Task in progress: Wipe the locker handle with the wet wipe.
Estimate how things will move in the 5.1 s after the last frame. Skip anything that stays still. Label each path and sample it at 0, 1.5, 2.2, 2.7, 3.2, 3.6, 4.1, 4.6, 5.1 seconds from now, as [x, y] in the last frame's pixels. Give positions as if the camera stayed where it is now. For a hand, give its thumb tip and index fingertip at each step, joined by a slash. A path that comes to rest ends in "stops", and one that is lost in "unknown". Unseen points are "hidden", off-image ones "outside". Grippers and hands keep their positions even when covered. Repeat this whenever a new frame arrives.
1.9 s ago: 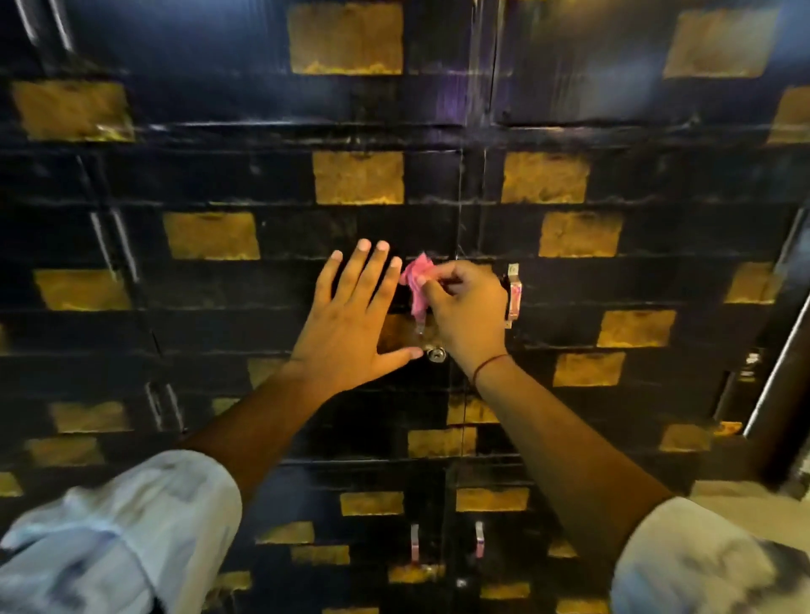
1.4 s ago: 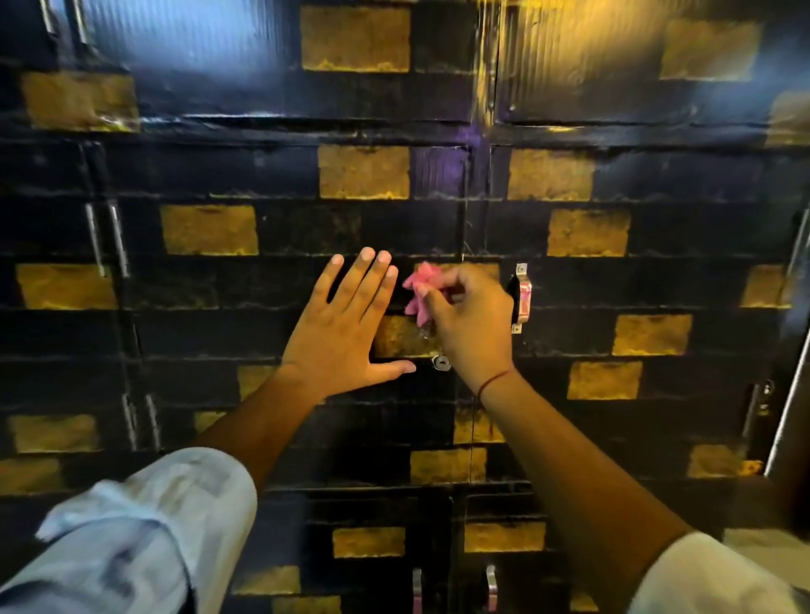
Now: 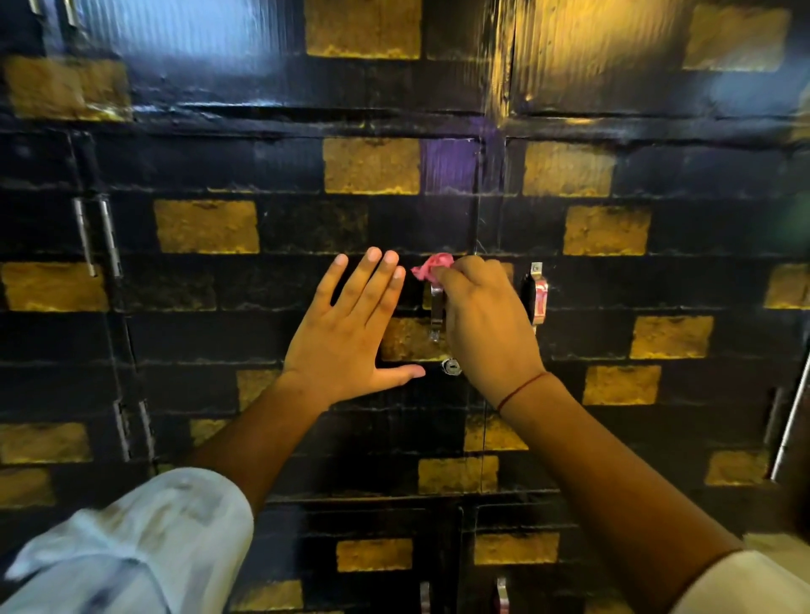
pink wet wipe: [433, 267] [390, 312] [442, 315] [460, 278] [440, 263] [552, 289] [543, 272] [545, 291] [535, 282]
left hand: [421, 363]/[391, 262] [408, 351]/[364, 260] [433, 361]/[385, 255] [430, 362]/[386, 258] [428, 362]/[389, 259] [526, 356]/[501, 241] [526, 360]/[509, 245] [510, 350]/[499, 244] [509, 349]/[497, 248]
right hand: [449, 297]/[433, 265] [412, 336]/[398, 311] [436, 319]/[446, 312] [464, 293]/[448, 274] [467, 288]/[447, 269] [548, 280]/[546, 302] [535, 263]/[540, 280] [531, 292]/[539, 321] [547, 294]/[529, 279]

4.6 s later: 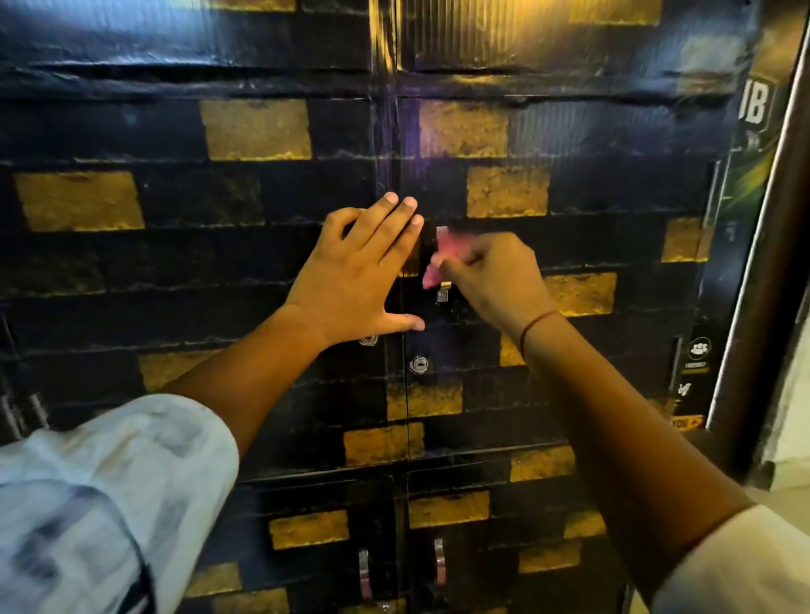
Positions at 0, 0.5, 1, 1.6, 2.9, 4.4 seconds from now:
pink wet wipe: [447, 253] [439, 245] [444, 238] [431, 250] [443, 292] [353, 569]
left hand: [422, 316]/[404, 209] [422, 315]/[403, 213] [423, 315]/[404, 213] [422, 317]/[398, 212] [419, 333]/[403, 224] outside/[328, 539]
right hand: [435, 255]/[443, 284] [450, 257]/[433, 242] [462, 234]/[450, 228] [431, 281]/[428, 270] [432, 292]/[443, 288] [347, 586]/[350, 560]

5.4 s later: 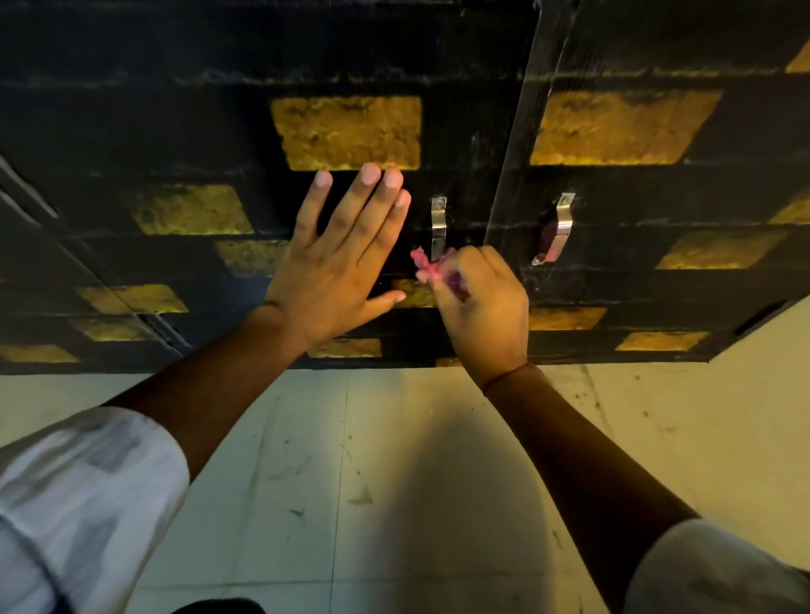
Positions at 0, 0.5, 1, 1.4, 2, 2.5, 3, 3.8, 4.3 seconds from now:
pink wet wipe: [433, 267] [428, 265] [426, 266] [404, 290] [442, 276] [440, 261] [437, 258] [573, 214] [560, 242]
left hand: [401, 282]/[394, 185] [400, 277]/[396, 187] [399, 283]/[395, 190] [396, 280]/[388, 196] [361, 280]/[364, 203] [399, 282]/[398, 196] [399, 284]/[400, 196] [518, 258]/[553, 145] [515, 260]/[550, 149]
right hand: [434, 270]/[446, 275] [427, 267]/[437, 254] [431, 269]/[445, 260] [412, 299]/[408, 278] [451, 288]/[441, 275] [446, 268]/[452, 259] [454, 264]/[454, 245] [582, 223]/[583, 212] [556, 244]/[563, 220]

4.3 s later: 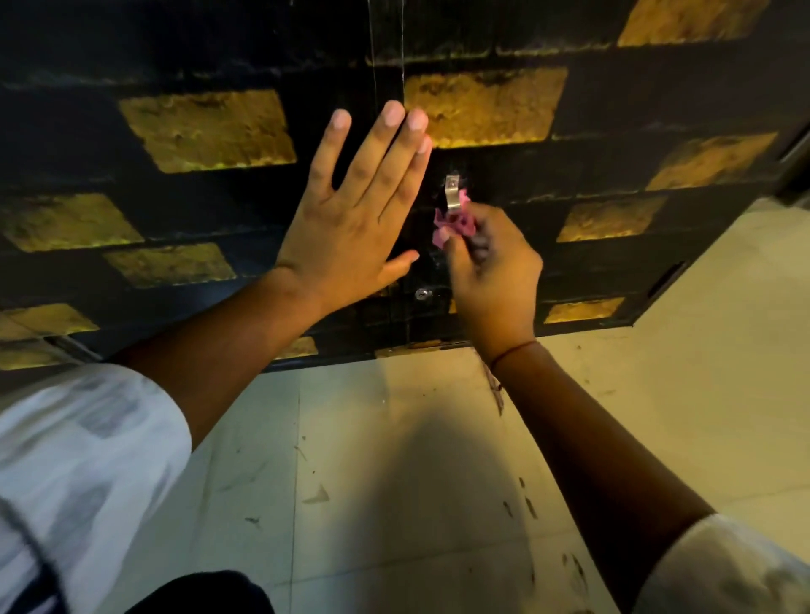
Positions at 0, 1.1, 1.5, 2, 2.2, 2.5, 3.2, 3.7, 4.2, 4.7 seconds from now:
pink wet wipe: [453, 224] [450, 233] [463, 237] [472, 178] [418, 214] [437, 245] [442, 247] [482, 213] [449, 204] [307, 228]
left hand: [420, 245]/[424, 133] [416, 241]/[424, 132] [414, 244]/[425, 138] [410, 240]/[422, 138] [387, 235]/[390, 138] [378, 257]/[380, 164] [385, 266]/[389, 181] [392, 245]/[403, 154] [383, 253]/[393, 162] [308, 269]/[272, 157]
right hand: [449, 225]/[454, 202] [469, 228]/[459, 209] [476, 248]/[469, 222] [485, 202]/[482, 190] [430, 215]/[441, 209] [446, 258]/[450, 261] [430, 247]/[442, 251] [493, 224]/[483, 201] [452, 211]/[455, 201] [319, 236]/[311, 225]

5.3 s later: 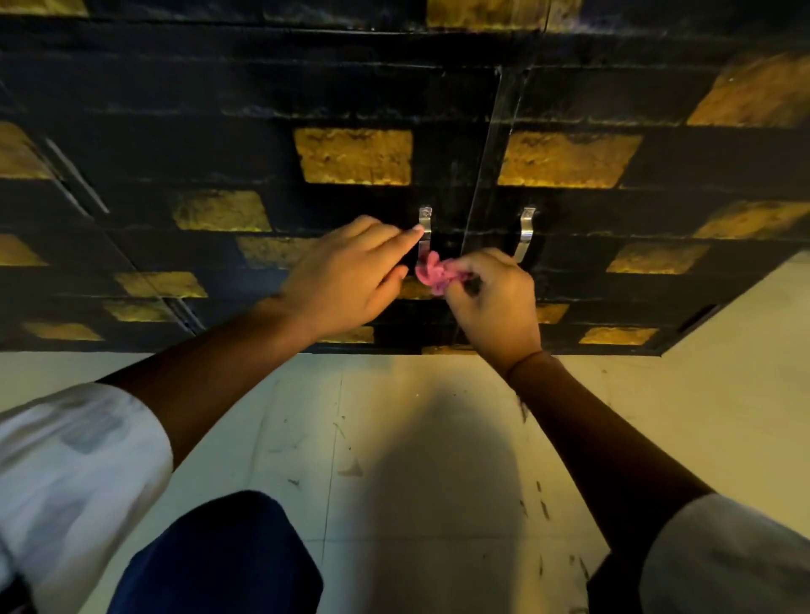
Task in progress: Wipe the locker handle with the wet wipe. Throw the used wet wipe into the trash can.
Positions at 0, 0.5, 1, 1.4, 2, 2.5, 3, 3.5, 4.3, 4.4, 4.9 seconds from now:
pink wet wipe: [438, 272] [541, 198] hidden hidden hidden hidden hidden hidden hidden hidden hidden
left hand: [404, 267]/[413, 225] [523, 217]/[530, 219] unknown
right hand: [445, 277]/[443, 272] [558, 212]/[540, 195] unknown

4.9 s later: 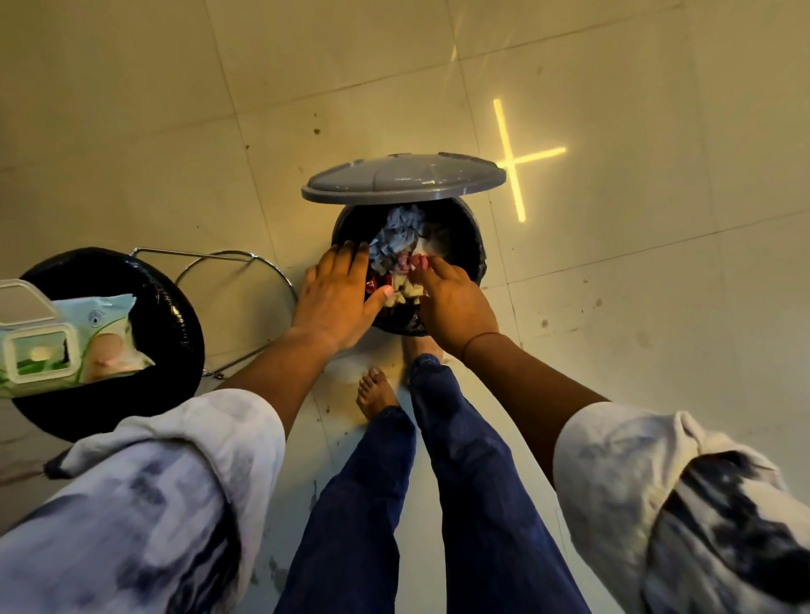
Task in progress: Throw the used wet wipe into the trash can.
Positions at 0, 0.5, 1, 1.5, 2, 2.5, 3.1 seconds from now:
wet wipes pack with flip lid: [66, 346] [66, 346] [66, 346] [66, 346] [69, 344] [74, 341] [88, 335]
left hand: [386, 285]/[360, 242] [338, 323]/[309, 273] [97, 329]/[68, 270] outside [25, 388]/outside [10, 365]/[2, 329] [46, 369]/[15, 323]
right hand: [425, 299]/[416, 266] [360, 320]/[358, 301] [172, 342]/[159, 295] outside [17, 321]/[1, 272] [32, 365]/[49, 346] [42, 370]/[58, 335]

